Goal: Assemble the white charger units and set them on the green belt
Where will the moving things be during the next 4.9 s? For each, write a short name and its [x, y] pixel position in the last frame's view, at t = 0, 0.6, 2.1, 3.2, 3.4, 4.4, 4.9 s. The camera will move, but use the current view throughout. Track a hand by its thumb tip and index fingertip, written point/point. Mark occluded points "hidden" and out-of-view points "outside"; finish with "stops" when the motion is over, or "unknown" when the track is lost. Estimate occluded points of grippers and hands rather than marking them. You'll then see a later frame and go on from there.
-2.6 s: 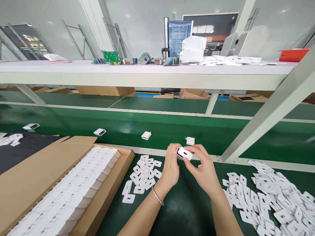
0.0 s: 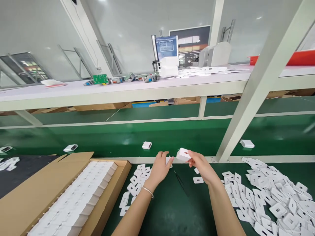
white charger body: [183, 155] [172, 159] [168, 161] [171, 160] [174, 159] [78, 230] outside
white slotted cover plate: [186, 153] [173, 157] [168, 170] [168, 169] [173, 168] [93, 232] outside
left hand: [172, 157]/[170, 153] [172, 152]/[180, 154] [165, 166]/[178, 162] [163, 150]/[177, 144] [163, 161]/[177, 149] [91, 219]/[91, 209] outside
right hand: [188, 148]/[187, 161] [176, 154]/[173, 155] [172, 167]/[173, 153] [173, 165]/[175, 150] [180, 162]/[177, 150] [187, 162]/[187, 154] [200, 157]/[203, 161]

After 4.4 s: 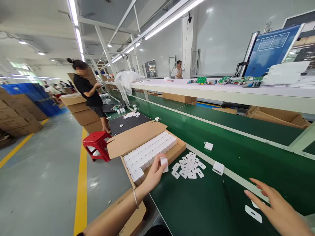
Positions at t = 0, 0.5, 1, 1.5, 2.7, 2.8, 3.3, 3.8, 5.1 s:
white charger body: [164, 163] [146, 172] stops
white slotted cover plate: [165, 171] [147, 170] [145, 170] stops
white charger body: [219, 168] [219, 168] [219, 168] [219, 171] [233, 173] [232, 174] [235, 179] [237, 175] [230, 168]
white slotted cover plate: [256, 204] [256, 204] [256, 203] [255, 205] [267, 187] [264, 186] [236, 176] [238, 177] [229, 166]
left hand: [167, 163]/[167, 159] [148, 171]/[151, 169] [157, 164]/[157, 162] [215, 173]/[221, 169] [226, 160]/[244, 172] [224, 159]/[242, 174] [231, 168]/[245, 178] [228, 169]/[246, 171] [225, 156]/[235, 165]
right hand: [248, 188]/[249, 182] [270, 200]/[271, 209] [251, 205]/[257, 206] [258, 209]/[254, 203] [267, 192]/[263, 184] [262, 193]/[261, 184] [235, 182]/[234, 167] [246, 174]/[234, 166] [250, 173]/[238, 161]

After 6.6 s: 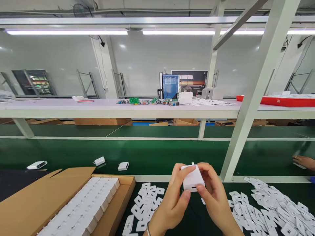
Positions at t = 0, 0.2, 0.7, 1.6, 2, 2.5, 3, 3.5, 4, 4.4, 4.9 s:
white charger body: [192, 178] [194, 182] [193, 180] [162, 223] outside hidden hidden hidden hidden hidden hidden
white slotted cover plate: [194, 188] [195, 192] [195, 192] outside outside hidden hidden hidden hidden hidden hidden
white charger body: [99, 161] [99, 161] [99, 161] [99, 161] [99, 161] [99, 161] [169, 162] [201, 183] [214, 178] [198, 186] [197, 182]
white slotted cover plate: [203, 201] [203, 201] [203, 201] [203, 201] [203, 201] [207, 200] [209, 201] [212, 196] [209, 196] [204, 203] [198, 207]
left hand: [186, 186]/[195, 170] [190, 191]/[192, 174] [188, 186]/[202, 182] [162, 221]/[160, 204] outside [95, 235]/[95, 225] [168, 163]/[165, 158] [186, 195]/[182, 184] [207, 227]/[198, 206] [192, 220]/[194, 201] [197, 220]/[198, 210]
right hand: [196, 180]/[194, 170] [196, 188]/[196, 170] [195, 189]/[195, 170] [209, 193]/[203, 185] [211, 197]/[205, 191] [204, 198]/[205, 199] [209, 201]/[208, 201] [208, 199]/[206, 196] [207, 203]/[206, 198] [204, 211]/[202, 206] [202, 219]/[198, 210]

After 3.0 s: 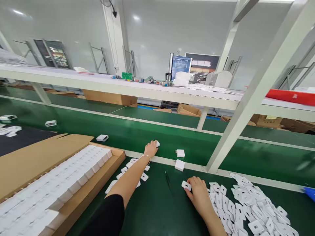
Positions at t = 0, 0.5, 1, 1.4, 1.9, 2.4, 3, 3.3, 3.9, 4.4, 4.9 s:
white charger body: [157, 144] [179, 162] [169, 157] [160, 153] [158, 158] [161, 156] [163, 158] stops
white slotted cover plate: [187, 186] [188, 180] [182, 179] [174, 182] [167, 184] [167, 188] [169, 189] [170, 188] [170, 187] [170, 188] [170, 192]
left hand: [160, 146]/[158, 141] [167, 175]/[166, 165] [175, 204]/[169, 186] [166, 196]/[171, 181] [168, 197]/[172, 189] [166, 195]/[172, 189] [169, 191]/[176, 188] [168, 190]/[177, 189] [169, 188]/[177, 189] [169, 193]/[177, 186] [170, 194]/[177, 191]
right hand: [189, 185]/[188, 185] [186, 184]/[185, 181] [183, 186]/[183, 182] [177, 192]/[177, 187] [173, 197]/[171, 189] [173, 193]/[169, 196] [175, 192]/[172, 194] [175, 191]/[173, 197] [174, 191]/[171, 196] [175, 194]/[172, 191] [172, 195]/[171, 192]

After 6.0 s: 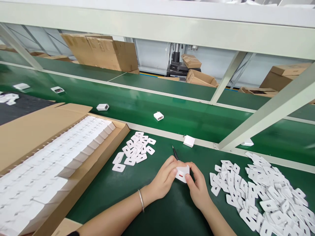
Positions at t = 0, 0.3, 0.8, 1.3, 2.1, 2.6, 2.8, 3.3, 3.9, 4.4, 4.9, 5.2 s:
white charger body: [183, 172] [183, 173] [181, 173] [183, 171] [182, 167] [184, 173] [186, 176] [186, 172] [179, 161] [102, 155] [77, 154] [77, 169]
white slotted cover plate: [181, 176] [182, 175] [180, 176] [182, 175] [181, 172] [184, 182] [185, 185] [185, 180] [180, 168] hidden hidden hidden
left hand: [177, 168]/[187, 167] [177, 166]/[187, 165] [176, 167]/[185, 168] [174, 166]/[186, 161] [179, 166]/[180, 160] [184, 180]/[183, 165] [184, 180]/[183, 166] [180, 176]/[183, 161] [176, 158]/[180, 148] [105, 157]/[104, 142] [78, 158]/[87, 147] [73, 174]/[87, 171]
right hand: [185, 172]/[182, 170] [190, 168]/[181, 169] [184, 175]/[178, 169] [184, 173]/[182, 167] [186, 171]/[182, 164] [184, 178]/[186, 169] [184, 179]/[186, 171] [186, 177]/[187, 168] [194, 166]/[195, 151] [196, 158]/[195, 153] [194, 158]/[193, 154] [195, 158]/[199, 154]

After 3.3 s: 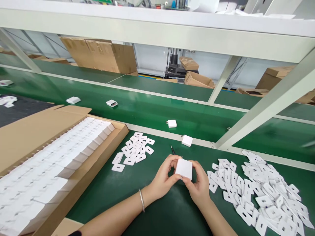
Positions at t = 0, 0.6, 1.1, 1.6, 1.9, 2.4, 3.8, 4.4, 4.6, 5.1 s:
white charger body: [184, 169] [177, 159] [102, 154] [78, 154] [78, 168] hidden hidden hidden hidden hidden
white slotted cover plate: [183, 177] [179, 166] hidden hidden hidden hidden hidden hidden hidden hidden
white charger body: [112, 103] [112, 103] [112, 103] [112, 103] [112, 103] [112, 103] [201, 120] hidden hidden [141, 210]
white slotted cover plate: hidden hidden hidden hidden hidden hidden [194, 156] [194, 157] [196, 155] [201, 156]
left hand: [178, 173]/[181, 159] [174, 156]/[178, 147] [106, 155]/[104, 140] [78, 157]/[87, 147] [73, 173]/[87, 171] [106, 141]/[107, 145] [191, 119]/[192, 117] [168, 152]/[179, 156] [161, 165]/[173, 168] [162, 180]/[175, 178]
right hand: [184, 174]/[185, 166] [192, 164]/[193, 150] [194, 157]/[193, 151] [191, 157]/[191, 153] [193, 156]/[197, 153] [197, 157]/[205, 151] [197, 157]/[199, 150] [196, 157]/[197, 157] [198, 155]/[200, 158] [206, 156]/[205, 159]

